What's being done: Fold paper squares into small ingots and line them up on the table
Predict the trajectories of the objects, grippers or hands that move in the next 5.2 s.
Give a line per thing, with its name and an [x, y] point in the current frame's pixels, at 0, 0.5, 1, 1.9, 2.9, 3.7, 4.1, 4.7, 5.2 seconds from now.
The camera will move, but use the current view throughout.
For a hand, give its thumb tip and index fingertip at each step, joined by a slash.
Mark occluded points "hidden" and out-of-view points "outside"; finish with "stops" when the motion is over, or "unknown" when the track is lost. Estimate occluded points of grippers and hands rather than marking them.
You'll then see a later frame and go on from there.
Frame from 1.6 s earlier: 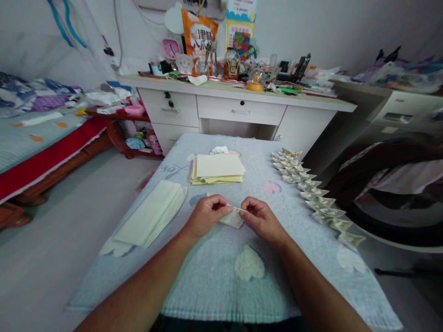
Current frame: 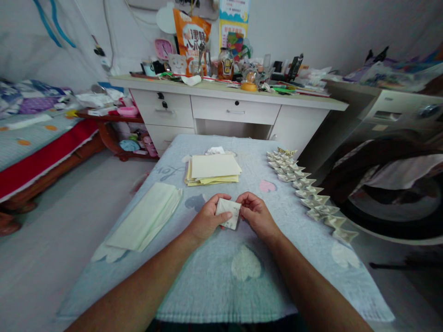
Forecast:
left hand: [234, 214]/[229, 199] [234, 216]/[230, 200] [232, 212]/[229, 207] [235, 216]/[229, 220] [230, 208]/[228, 212] [226, 207]/[222, 211] [229, 210]/[224, 210] [234, 212]/[228, 208] [234, 218]/[229, 205]

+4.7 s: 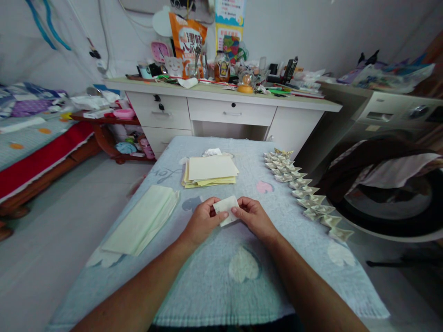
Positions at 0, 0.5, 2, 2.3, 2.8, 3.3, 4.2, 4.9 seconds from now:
left hand: [230, 213]/[225, 210] [231, 219]/[227, 206] [218, 213]/[227, 205] [218, 214]/[227, 205] [221, 213]/[227, 205] [223, 213]/[228, 208] [219, 215]/[222, 215] [217, 217]/[221, 219]
right hand: [232, 209]/[234, 212] [233, 207]/[236, 213] [241, 211]/[234, 203] [234, 219]/[225, 207] [233, 220]/[225, 209] [231, 213]/[226, 211] [235, 214]/[229, 212] [235, 215]/[232, 216]

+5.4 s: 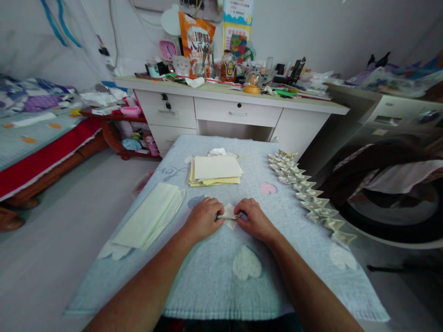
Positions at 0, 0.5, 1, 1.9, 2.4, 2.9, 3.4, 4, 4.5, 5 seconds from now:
left hand: [221, 219]/[222, 218] [220, 218]/[222, 220] [217, 219]/[220, 221] [217, 217]/[220, 220] [218, 218]/[220, 219] [219, 216]/[219, 219] [213, 217]/[217, 219] [219, 215]/[219, 219] [229, 216]/[228, 214] [230, 217]/[229, 219]

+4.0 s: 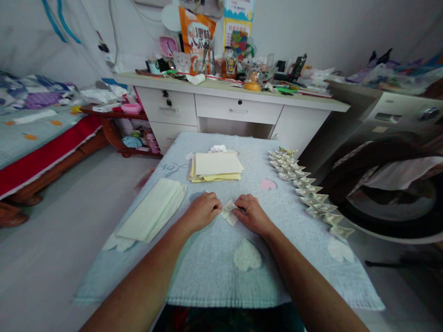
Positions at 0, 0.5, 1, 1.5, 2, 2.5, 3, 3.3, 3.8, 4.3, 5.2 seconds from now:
left hand: [220, 210]/[220, 214] [230, 211]/[229, 208] [231, 212]/[230, 214] [232, 209]/[229, 213] [231, 207]/[225, 212] [231, 208]/[225, 209] [228, 207]/[225, 207] [227, 206]/[225, 207] [228, 206]/[235, 203] stops
right hand: [234, 211]/[235, 213] [234, 210]/[233, 212] [244, 213]/[242, 213] [243, 209]/[242, 212] [243, 208]/[242, 212] [239, 207]/[242, 211] [240, 205]/[242, 211] [239, 205]/[242, 210] [239, 206]/[242, 210] [238, 206]/[240, 206] [247, 207]/[248, 201]

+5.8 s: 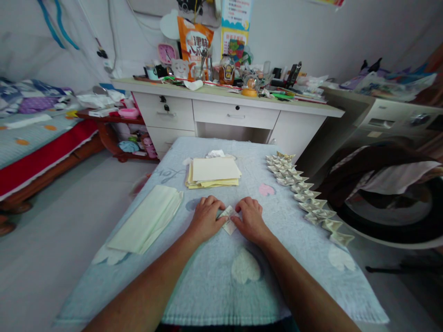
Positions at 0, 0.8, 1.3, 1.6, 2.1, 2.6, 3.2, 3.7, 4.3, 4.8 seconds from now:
small folded cream paper square: [230, 219] [235, 216] [235, 215] [235, 216] [235, 216] [232, 216] [230, 220] [227, 217] [235, 215] [237, 209]
right hand: [233, 217]/[236, 212] [238, 209]/[238, 214] [235, 212]/[236, 215] [235, 213]/[235, 215] [232, 217]/[229, 217] [234, 215]/[235, 219] [233, 216]/[237, 221] [241, 209]/[241, 218] [235, 212]/[238, 213] [235, 213]/[240, 207]

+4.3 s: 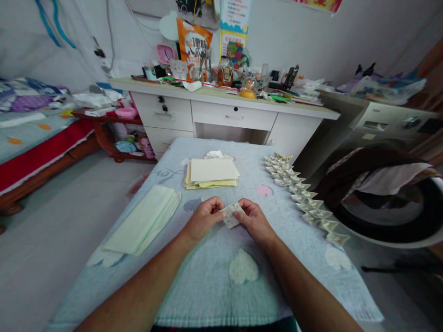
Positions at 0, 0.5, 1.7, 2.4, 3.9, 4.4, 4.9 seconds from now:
left hand: [229, 213]/[222, 212] [229, 211]/[224, 211] [225, 224]/[229, 222] [224, 216]/[223, 220] [224, 216]/[229, 210] stops
right hand: [233, 212]/[236, 213] [233, 213]/[238, 207] [238, 222]/[235, 223] [238, 215]/[239, 217] [237, 213]/[240, 217] [228, 215]/[236, 207] [239, 215]/[245, 204]

